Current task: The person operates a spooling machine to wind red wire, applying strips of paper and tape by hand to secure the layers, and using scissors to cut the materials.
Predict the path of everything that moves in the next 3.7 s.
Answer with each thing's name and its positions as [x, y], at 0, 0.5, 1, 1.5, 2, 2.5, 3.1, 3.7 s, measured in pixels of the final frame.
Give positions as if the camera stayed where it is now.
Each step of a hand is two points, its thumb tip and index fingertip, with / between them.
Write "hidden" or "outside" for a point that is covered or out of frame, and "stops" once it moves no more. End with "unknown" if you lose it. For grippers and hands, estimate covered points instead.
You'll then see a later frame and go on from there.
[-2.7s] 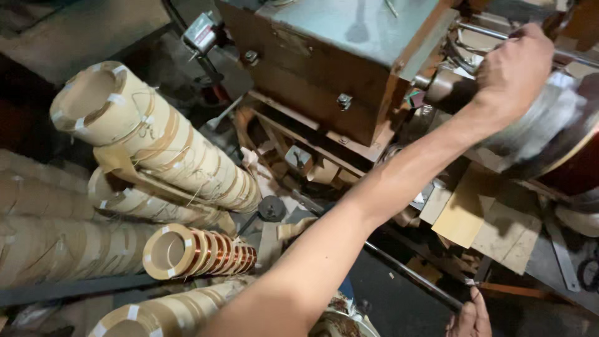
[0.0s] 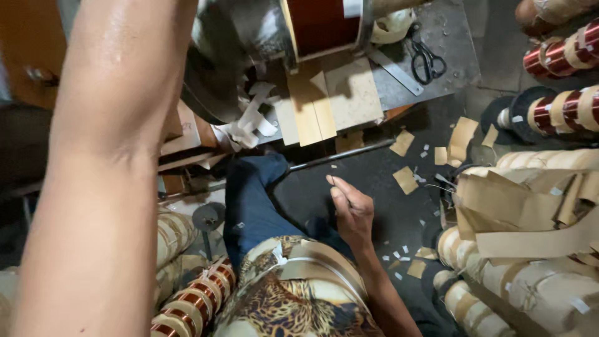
long tan paper strip: [312, 108] [312, 108] [312, 108] [312, 108] [312, 108] [312, 108] [301, 112] [314, 199]
thin red wire strand: [329, 170] [328, 179] [321, 166] [308, 140] [304, 108] stops
right hand: [336, 191]/[333, 177] [336, 199]/[333, 186] [328, 187]/[327, 174] [317, 160]/[313, 147] [332, 135]/[337, 117] [314, 156]/[312, 130] [326, 124]/[326, 124] [323, 160]/[325, 154]

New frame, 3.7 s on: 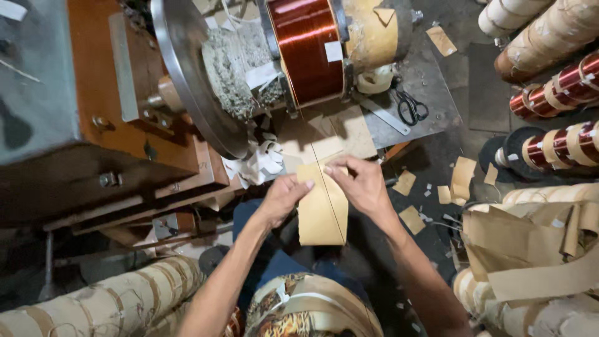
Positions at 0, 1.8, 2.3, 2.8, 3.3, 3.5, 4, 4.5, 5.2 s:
winding spool with red coil and metal handwheel: [304, 49] [304, 49] [304, 49] [307, 52] [316, 44] [319, 41] [325, 27] [341, 15] [336, 30]
long tan paper strip: [322, 204] [321, 81] [336, 139] [345, 171] [329, 147] [336, 128] [335, 100] [346, 79] [344, 106]
left hand: [312, 184]/[321, 186] [298, 97]/[303, 115] [295, 85]/[294, 107] [316, 38]/[321, 24] unknown
right hand: [329, 172]/[331, 167] [315, 11]/outside [367, 260]/[369, 255] [372, 274]/[382, 276] [370, 252]/[369, 245] [371, 233]/[367, 227] [352, 179]/[361, 174] [345, 106]/[370, 99] [353, 173]/[354, 170]

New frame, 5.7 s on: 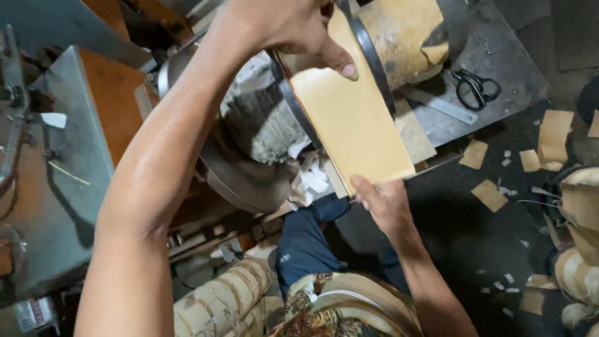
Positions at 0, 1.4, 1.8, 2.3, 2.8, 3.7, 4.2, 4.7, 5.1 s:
winding spool with red coil and metal handwheel: [323, 75] [314, 91] [308, 90] [299, 92] [300, 85] [308, 92] [318, 101] [316, 100] [312, 93]
long tan paper strip: [346, 117] [324, 117] [318, 114] [324, 99] stops
thin red wire strand: hidden [345, 188] [343, 190] [346, 199] [344, 195] [343, 188] [344, 183] [349, 174] [350, 182]
left hand: [339, 82]/[320, 21] [327, 84]/[309, 53] [316, 88]/[315, 82] [211, 164]/[174, 137] [221, 169]/[183, 141] [221, 168]/[188, 138] [222, 160]/[193, 136] [213, 156]/[184, 125] [200, 153]/[173, 118]
right hand: [356, 181]/[353, 183] [352, 223]/[344, 207] [351, 221]/[345, 207] [359, 231]/[349, 219] [357, 226]/[348, 214] [353, 220]/[346, 209] [353, 216]/[344, 204] [354, 208]/[344, 196] [356, 216]/[346, 204]

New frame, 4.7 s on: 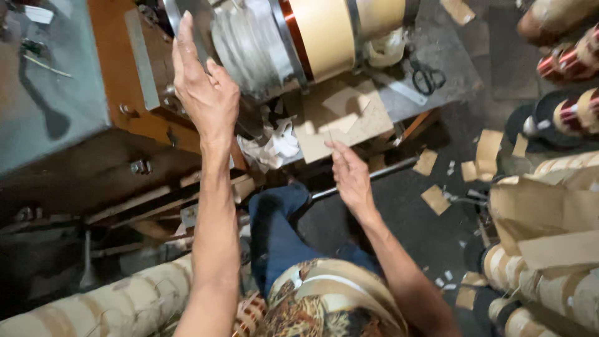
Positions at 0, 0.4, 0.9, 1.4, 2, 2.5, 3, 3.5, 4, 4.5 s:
winding spool with red coil and metal handwheel: [314, 33] [311, 10] [302, 6] outside outside outside outside [330, 2] [329, 10] [330, 7]
thin red wire strand: [330, 137] [331, 144] [336, 134] [334, 112] [355, 125] stops
left hand: [204, 70]/[181, 18] [194, 53]/[172, 1] [193, 47]/[178, 1] [199, 39]/outside [194, 19]/outside outside outside outside outside outside
right hand: [335, 157]/[326, 147] [337, 163]/[328, 153] [341, 151]/[331, 141] [347, 123]/[333, 117] [402, 59]/[409, 49] [399, 61]/[403, 54] [324, 96]/[330, 52] [320, 110]/[327, 65] [321, 113]/[336, 65] [321, 110]/[338, 61]

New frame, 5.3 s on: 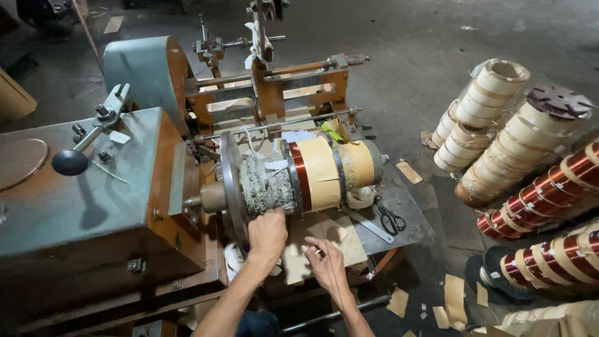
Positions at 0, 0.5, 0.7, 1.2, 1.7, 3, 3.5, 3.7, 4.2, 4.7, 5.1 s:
winding spool with red coil and metal handwheel: [314, 174] [314, 174] [302, 183] [305, 190] [315, 185] [309, 184] stops
small white tape piece: hidden [302, 240] [300, 219] [297, 211] [292, 173] hidden hidden hidden hidden hidden hidden
small white tape piece: hidden hidden hidden hidden hidden hidden hidden hidden [306, 226] [298, 216] [301, 209]
left hand: [278, 219]/[277, 219] [309, 252]/[301, 254] [255, 218]/[241, 196] [221, 202]/[219, 173] [283, 233]/[271, 228] [229, 206]/[227, 172] unknown
right hand: [305, 247]/[307, 236] [308, 234]/[309, 234] [310, 232]/[316, 234] [311, 220]/[365, 192] [308, 169]/[331, 152] [308, 217]/[343, 202] unknown

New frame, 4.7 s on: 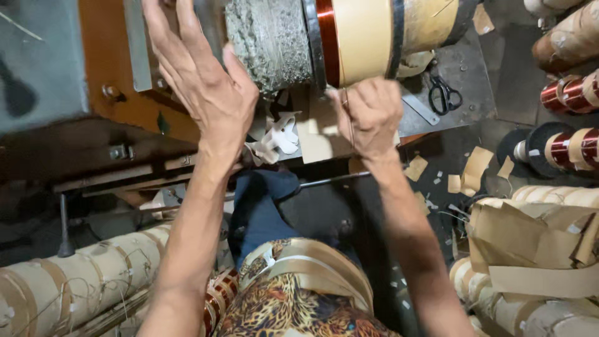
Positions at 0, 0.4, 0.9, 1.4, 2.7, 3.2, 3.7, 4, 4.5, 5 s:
winding spool with red coil and metal handwheel: [354, 39] [355, 37] [353, 40] [351, 50] [363, 45] [358, 28] [368, 28] [366, 23] [357, 19] [351, 24]
thin red wire strand: [350, 122] [350, 122] [350, 122] [350, 122] [350, 122] [350, 122] [350, 122] [364, 170] [356, 203] [357, 199]
small white tape piece: [331, 90] [337, 80] [331, 22] hidden hidden hidden hidden hidden hidden hidden
small white tape piece: hidden hidden hidden hidden [341, 89] [338, 65] hidden hidden hidden hidden
left hand: [228, 57]/[183, 5] [221, 22]/outside unknown
right hand: [333, 91]/[350, 102] [343, 81]/[411, 60] [350, 8]/outside [394, 17]/[406, 8] [345, 89]/[352, 91] [352, 62]/[439, 27] unknown

